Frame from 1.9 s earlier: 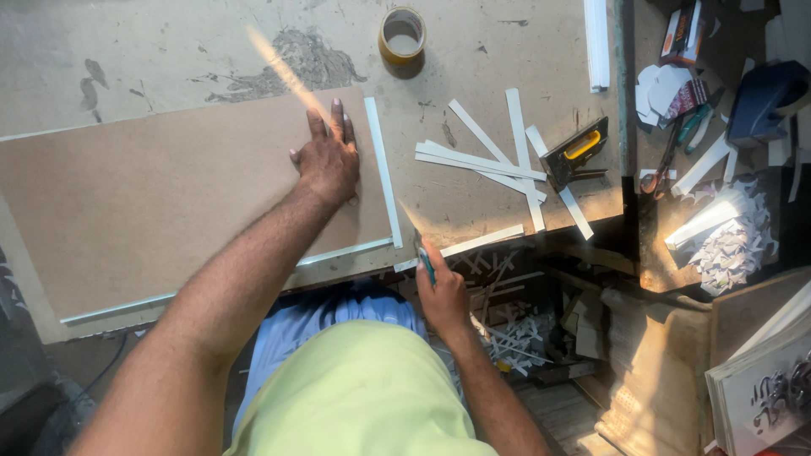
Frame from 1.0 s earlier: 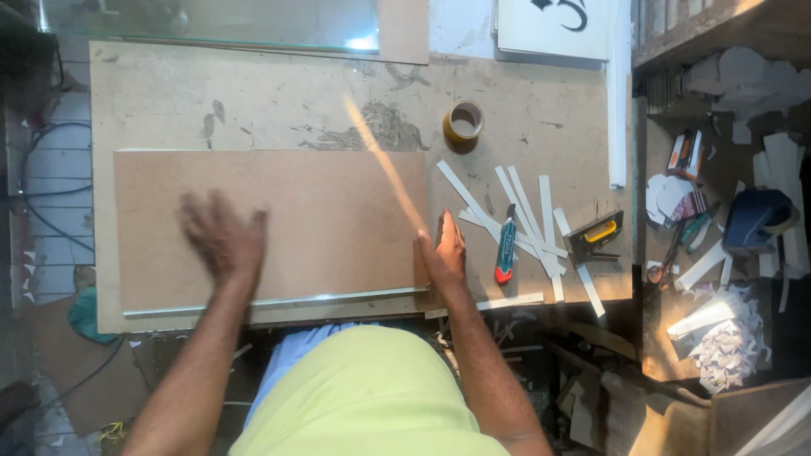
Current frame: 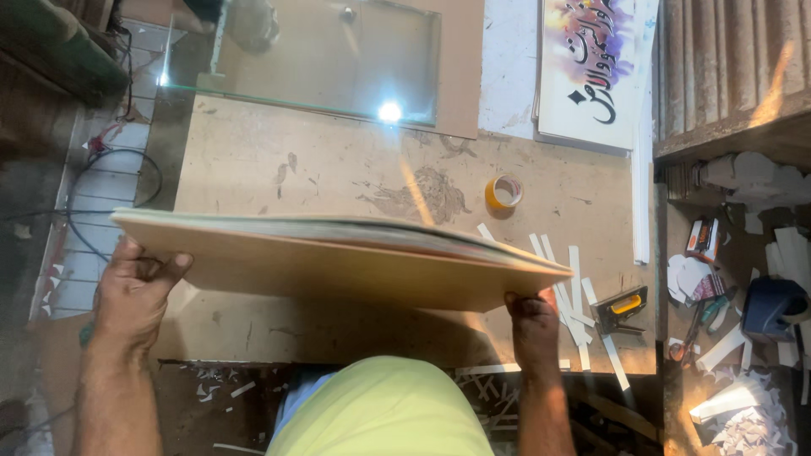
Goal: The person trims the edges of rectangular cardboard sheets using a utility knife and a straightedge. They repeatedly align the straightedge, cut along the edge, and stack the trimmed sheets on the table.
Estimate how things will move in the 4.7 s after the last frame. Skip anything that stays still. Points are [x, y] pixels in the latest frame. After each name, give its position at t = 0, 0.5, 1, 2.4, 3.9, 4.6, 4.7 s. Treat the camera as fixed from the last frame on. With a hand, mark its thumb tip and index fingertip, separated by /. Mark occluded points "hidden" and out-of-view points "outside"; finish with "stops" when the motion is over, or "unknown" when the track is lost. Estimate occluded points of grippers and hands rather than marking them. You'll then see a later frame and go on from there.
stack of sheets with brown board on top: [340, 260] [354, 266] [353, 259] [362, 282] [354, 313] [372, 295] [369, 297]
left hand: [190, 260]/[175, 232] [220, 261]/[211, 227] [219, 253]/[206, 245] [240, 279]/[235, 253] [433, 404]/[389, 403] [465, 405]/[427, 407] [465, 407]/[428, 408]
right hand: [508, 297]/[513, 293] [489, 299]/[504, 267] [486, 291]/[492, 273] [474, 346]/[481, 329] [486, 356]/[486, 347] [516, 309]/[507, 292] [511, 309]/[502, 293]

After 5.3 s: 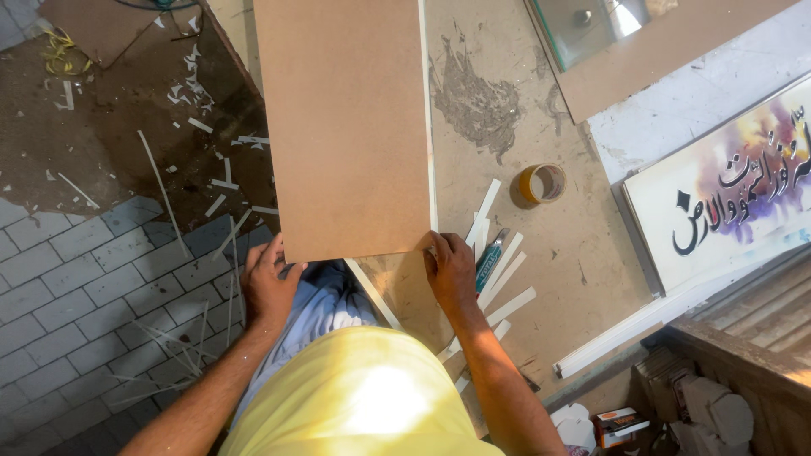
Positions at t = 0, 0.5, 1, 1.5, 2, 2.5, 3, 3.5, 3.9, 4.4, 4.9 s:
stack of sheets with brown board on top: [346, 101] [353, 94] [348, 99] [346, 101] [344, 96] [342, 97] [339, 99] [332, 75] [321, 58] [335, 80] [333, 87]
left hand: [303, 266]/[282, 233] [305, 263]/[284, 231] [269, 120]/[237, 96] outside outside outside outside [278, 133]/[264, 118] [279, 226]/[274, 220] [283, 235]/[278, 224] [284, 238]/[279, 230]
right hand: [426, 252]/[432, 233] [426, 254]/[432, 234] [437, 132]/[450, 122] outside outside outside outside [424, 142]/[428, 140] [425, 209]/[429, 205] [428, 220]/[430, 217] [426, 224]/[428, 221]

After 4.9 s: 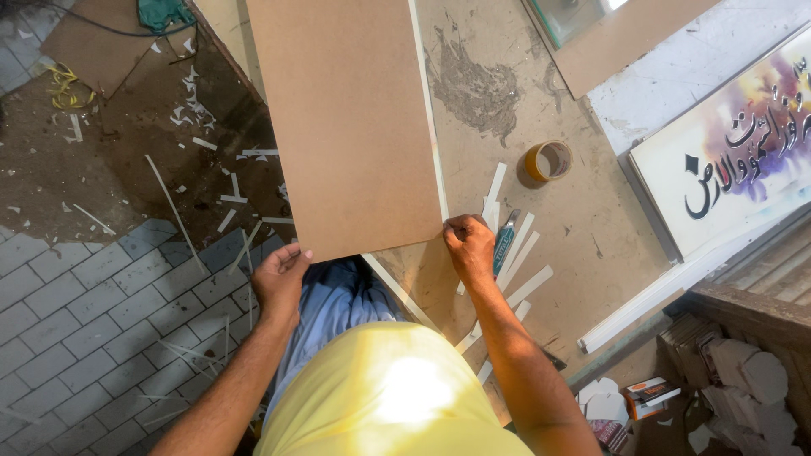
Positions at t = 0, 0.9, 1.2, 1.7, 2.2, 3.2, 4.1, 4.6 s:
stack of sheets with brown board on top: [347, 101] [340, 94] [347, 90] [345, 80] [334, 82] stops
teal and red utility knife: [503, 243] [503, 243] [503, 243] [503, 243] [503, 243] [500, 246] outside outside
left hand: [308, 254]/[302, 246] [310, 246]/[295, 233] [292, 80]/[256, 62] outside [329, 23]/outside [400, 159]/[384, 67] [372, 132]/[389, 66] [350, 124]/[389, 78]
right hand: [447, 228]/[448, 225] [416, 244]/[418, 217] [418, 246]/[421, 222] [419, 242]/[419, 225] [420, 240]/[420, 226] [504, 243]/[499, 230] outside outside

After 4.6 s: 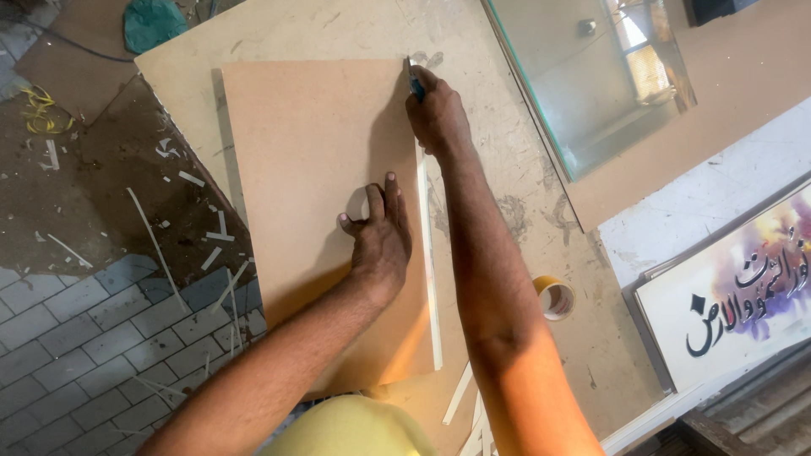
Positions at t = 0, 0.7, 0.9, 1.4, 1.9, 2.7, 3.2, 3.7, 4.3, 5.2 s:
teal and red utility knife: [417, 86] [432, 252] [441, 303] [453, 402] [464, 405] [427, 76] [415, 81] [433, 253] [454, 418] [433, 105]
left hand: [349, 243]/[395, 193] [399, 290]/[390, 193] [402, 290]/[391, 191] [404, 294]/[394, 196] [404, 294]/[399, 197] [350, 240]/[396, 193] [348, 234]/[398, 196] [398, 292]/[395, 196] [405, 295]/[397, 201] [377, 259]/[407, 205]
right hand: [418, 99]/[418, 68] [429, 256]/[429, 221] [438, 314]/[438, 278] [446, 409]/[450, 370] [457, 416]/[460, 379] [423, 89]/[430, 52] [418, 96]/[417, 67] [430, 257]/[429, 223] [450, 419]/[453, 385] [427, 114]/[435, 81]

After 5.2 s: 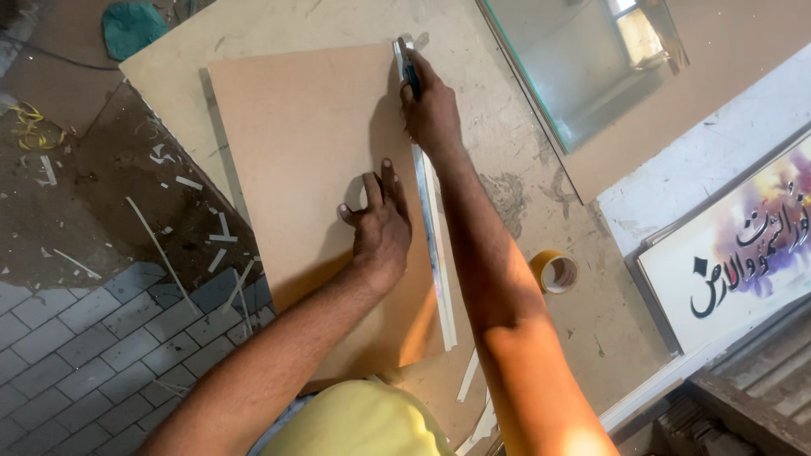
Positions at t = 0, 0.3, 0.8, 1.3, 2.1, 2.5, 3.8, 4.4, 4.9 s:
teal and red utility knife: [411, 73] [407, 67] [415, 171] [457, 369] [438, 143] [397, 63] [459, 379] [459, 210] [396, 65]
left hand: [366, 234]/[392, 177] [345, 218]/[392, 176] [384, 259]/[383, 180] [398, 271]/[385, 176] [388, 261]/[383, 175] [339, 221]/[383, 173] [396, 268]/[382, 173] [394, 268]/[383, 177] [345, 218]/[388, 173]
right hand: [405, 84]/[410, 49] [409, 75]/[406, 47] [413, 180]/[413, 146] [451, 368]/[451, 333] [432, 159]/[439, 121] [395, 73]/[397, 39] [455, 383]/[453, 348] [454, 225]/[458, 187] [397, 74]/[394, 45]

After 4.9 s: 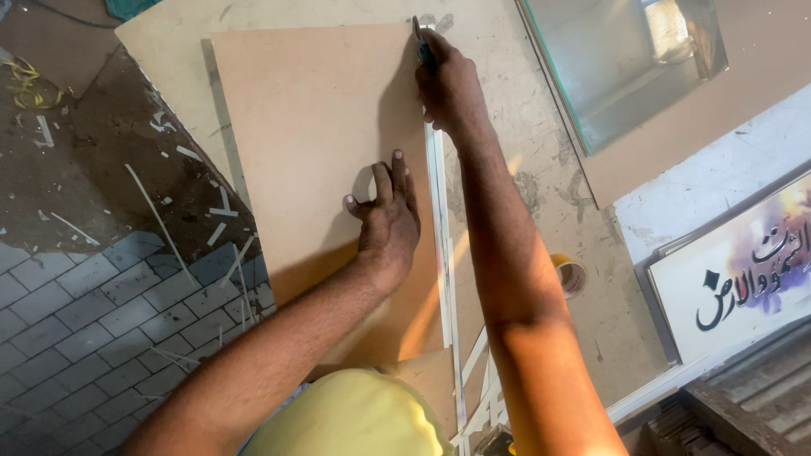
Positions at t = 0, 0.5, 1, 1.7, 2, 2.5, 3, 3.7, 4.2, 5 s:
teal and red utility knife: [424, 52] [425, 115] [453, 357] [497, 259] [449, 76] [427, 57] [442, 260] [480, 388] [449, 75] [429, 163]
left hand: [353, 214]/[403, 170] [364, 234]/[398, 174] [401, 275]/[395, 174] [401, 279]/[398, 179] [359, 228]/[408, 177] [357, 222]/[405, 182] [402, 275]/[401, 179] [407, 282]/[402, 179] [375, 244]/[408, 182] [381, 252]/[399, 176]
right hand: [424, 62]/[424, 29] [422, 127]/[423, 95] [447, 359]/[450, 322] [492, 278]/[501, 238] [445, 92]/[454, 50] [433, 70]/[426, 40] [439, 265]/[439, 231] [476, 386]/[476, 351] [446, 85]/[452, 42] [429, 175]/[431, 139]

